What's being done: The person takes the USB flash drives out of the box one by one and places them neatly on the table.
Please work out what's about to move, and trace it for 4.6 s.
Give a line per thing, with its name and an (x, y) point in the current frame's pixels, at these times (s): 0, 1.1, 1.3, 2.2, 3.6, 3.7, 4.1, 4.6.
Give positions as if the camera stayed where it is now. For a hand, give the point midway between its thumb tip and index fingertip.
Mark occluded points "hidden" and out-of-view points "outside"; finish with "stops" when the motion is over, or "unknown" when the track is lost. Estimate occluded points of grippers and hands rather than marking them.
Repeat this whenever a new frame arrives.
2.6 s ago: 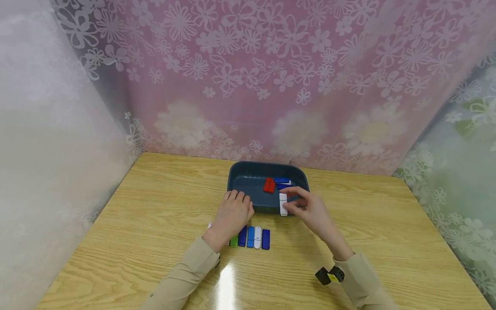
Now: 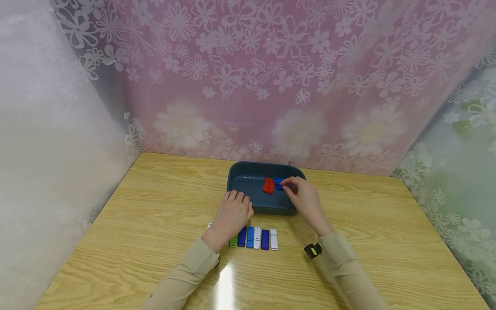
blue rounded USB flash drive: (278, 181) (280, 184) (280, 184) (289, 188) (282, 240) stops
right hand: (287, 187) (285, 187) (285, 186) (292, 184) (285, 234) (286, 230) (292, 214) (293, 189)

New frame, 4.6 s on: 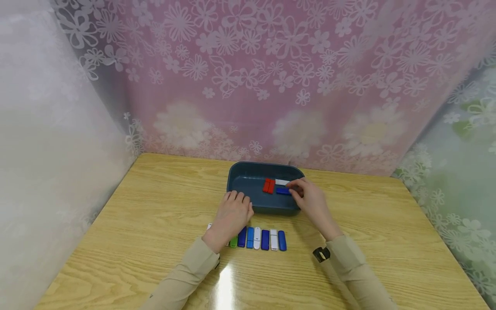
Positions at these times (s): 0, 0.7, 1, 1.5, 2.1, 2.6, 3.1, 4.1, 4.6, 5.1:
dark blue USB flash drive: (283, 191) (280, 192) (279, 192) (281, 187) (282, 180) (290, 182) (297, 204) (292, 238) stops
right hand: (293, 190) (284, 191) (283, 192) (284, 187) (284, 180) (291, 179) (299, 201) (295, 235) (296, 230) (298, 217)

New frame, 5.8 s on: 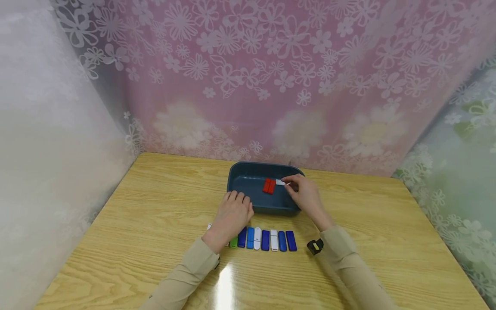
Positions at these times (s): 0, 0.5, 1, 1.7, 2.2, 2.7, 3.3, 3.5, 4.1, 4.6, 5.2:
plain white USB flash drive: (281, 183) (281, 184) (281, 188) (281, 183) (282, 179) (286, 182) (298, 211) (300, 219) (301, 236) (301, 240) (302, 243)
right hand: (289, 184) (282, 184) (286, 187) (285, 183) (284, 174) (289, 178) (301, 207) (303, 216) (303, 233) (304, 238) (305, 227)

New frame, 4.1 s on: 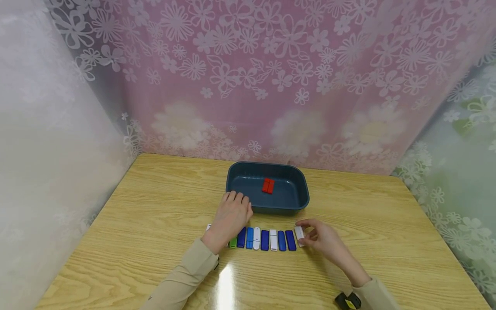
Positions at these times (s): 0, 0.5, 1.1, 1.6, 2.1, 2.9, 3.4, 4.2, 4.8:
right hand: (303, 232) (303, 237) (305, 227) (300, 208) (290, 184) (276, 183) (275, 187) (277, 194) (280, 181)

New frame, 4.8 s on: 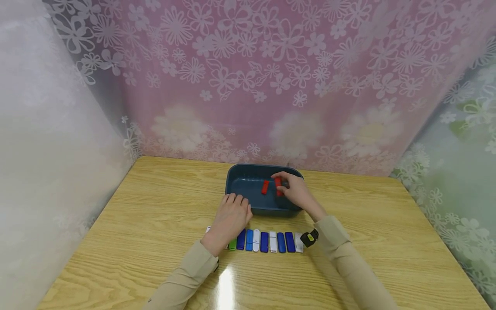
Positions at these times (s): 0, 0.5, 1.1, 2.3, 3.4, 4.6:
red USB flash drive: (279, 186) (293, 190) (310, 225) (307, 244) stops
right hand: (279, 183) (294, 186) (311, 220) (312, 230) (293, 190) (269, 186)

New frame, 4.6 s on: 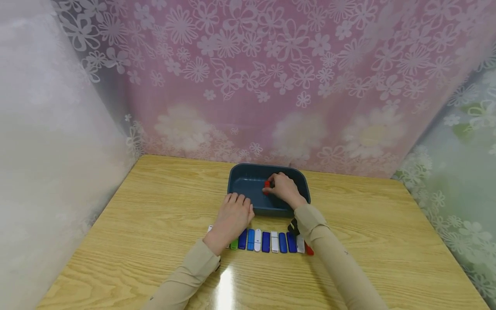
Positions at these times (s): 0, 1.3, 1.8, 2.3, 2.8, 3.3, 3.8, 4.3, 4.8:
red USB flash drive: (267, 186) (279, 182) (294, 179) (313, 192) (320, 218) (317, 241) stops
right hand: (271, 186) (281, 178) (296, 174) (315, 186) (322, 213) (320, 236) (320, 238) (318, 224) (306, 208)

